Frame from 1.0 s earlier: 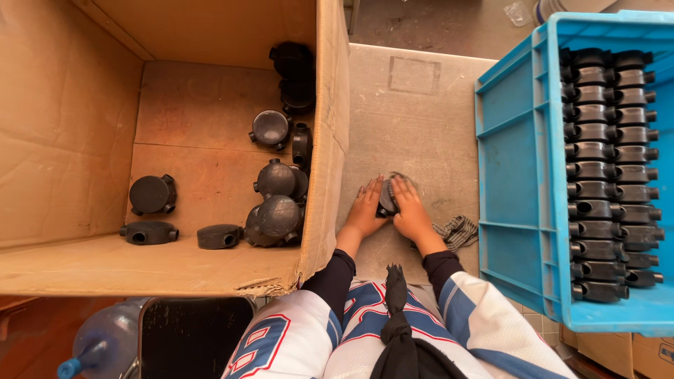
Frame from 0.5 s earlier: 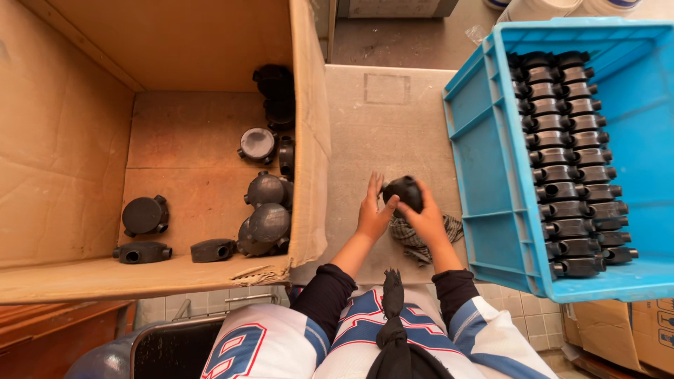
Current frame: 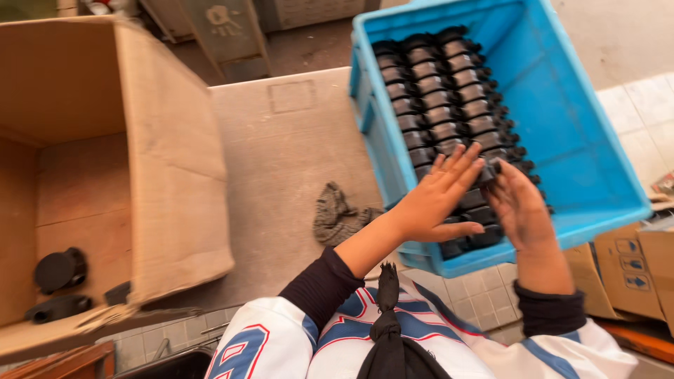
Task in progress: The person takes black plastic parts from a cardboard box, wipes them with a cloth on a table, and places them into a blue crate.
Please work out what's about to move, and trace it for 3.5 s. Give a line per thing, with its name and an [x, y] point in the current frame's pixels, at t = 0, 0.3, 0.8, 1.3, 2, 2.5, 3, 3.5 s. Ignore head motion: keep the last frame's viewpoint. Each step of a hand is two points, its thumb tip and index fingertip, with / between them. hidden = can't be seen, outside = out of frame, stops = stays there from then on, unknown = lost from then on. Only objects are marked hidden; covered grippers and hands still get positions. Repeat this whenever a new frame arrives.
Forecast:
round black plastic part: [485, 172] [554, 210] [532, 191] [530, 184] [522, 175] hidden hidden hidden
left hand: [484, 234]/[483, 161] [563, 239]/[574, 185] [531, 226]/[534, 185] [519, 214]/[527, 172] [524, 207]/[518, 158] [392, 152]/[355, 73] [101, 255]/[49, 192] [157, 288]/[152, 238]
right hand: [512, 180]/[495, 161] [578, 175]/[550, 191] [536, 167]/[518, 185] [537, 159]/[527, 180] [526, 149]/[526, 161] [392, 153]/[385, 90] [96, 248]/[18, 197] [209, 264]/[170, 246]

